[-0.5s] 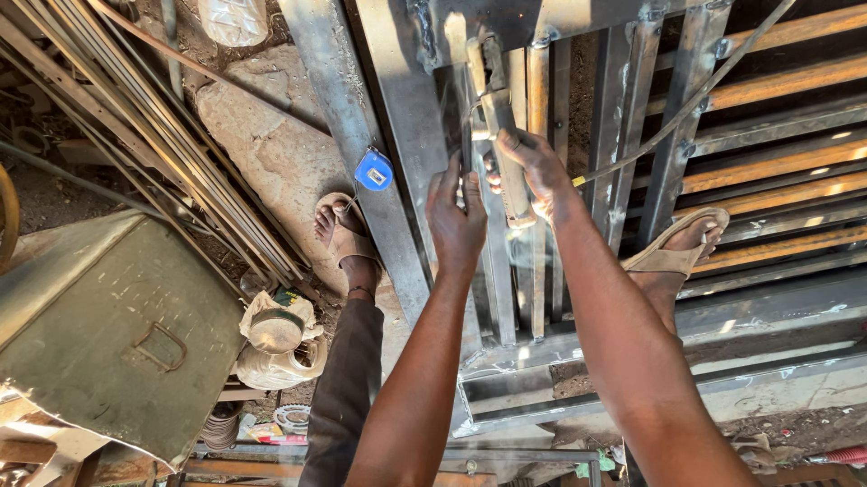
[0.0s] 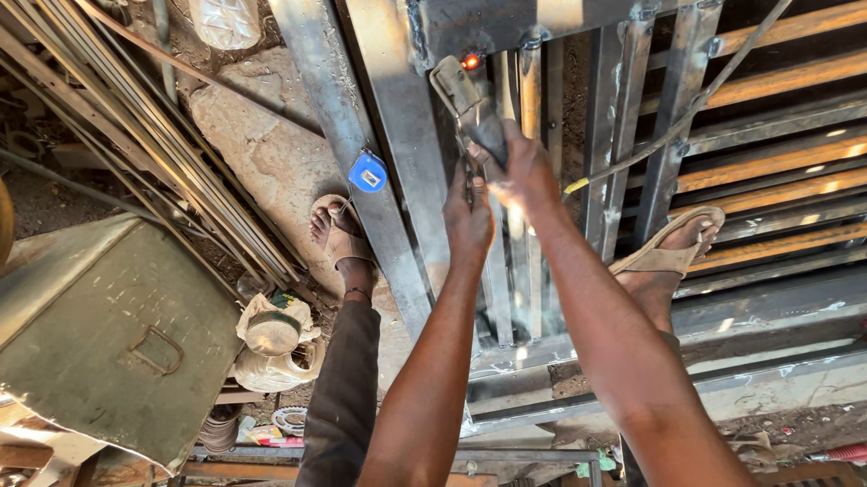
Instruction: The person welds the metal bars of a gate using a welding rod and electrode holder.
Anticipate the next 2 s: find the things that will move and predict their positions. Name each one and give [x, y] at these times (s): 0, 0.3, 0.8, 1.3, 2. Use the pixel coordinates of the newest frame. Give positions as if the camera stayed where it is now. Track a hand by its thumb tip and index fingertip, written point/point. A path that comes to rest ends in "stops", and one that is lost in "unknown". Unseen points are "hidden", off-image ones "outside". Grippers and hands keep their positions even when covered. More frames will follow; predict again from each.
welding electrode holder: [481, 129] [510, 137] [473, 136] [491, 140] [481, 134]
right hand: [473, 152]/[496, 139] [512, 126]/[504, 125] [476, 169]/[501, 120] [492, 150]/[499, 127] [491, 148]/[510, 126]

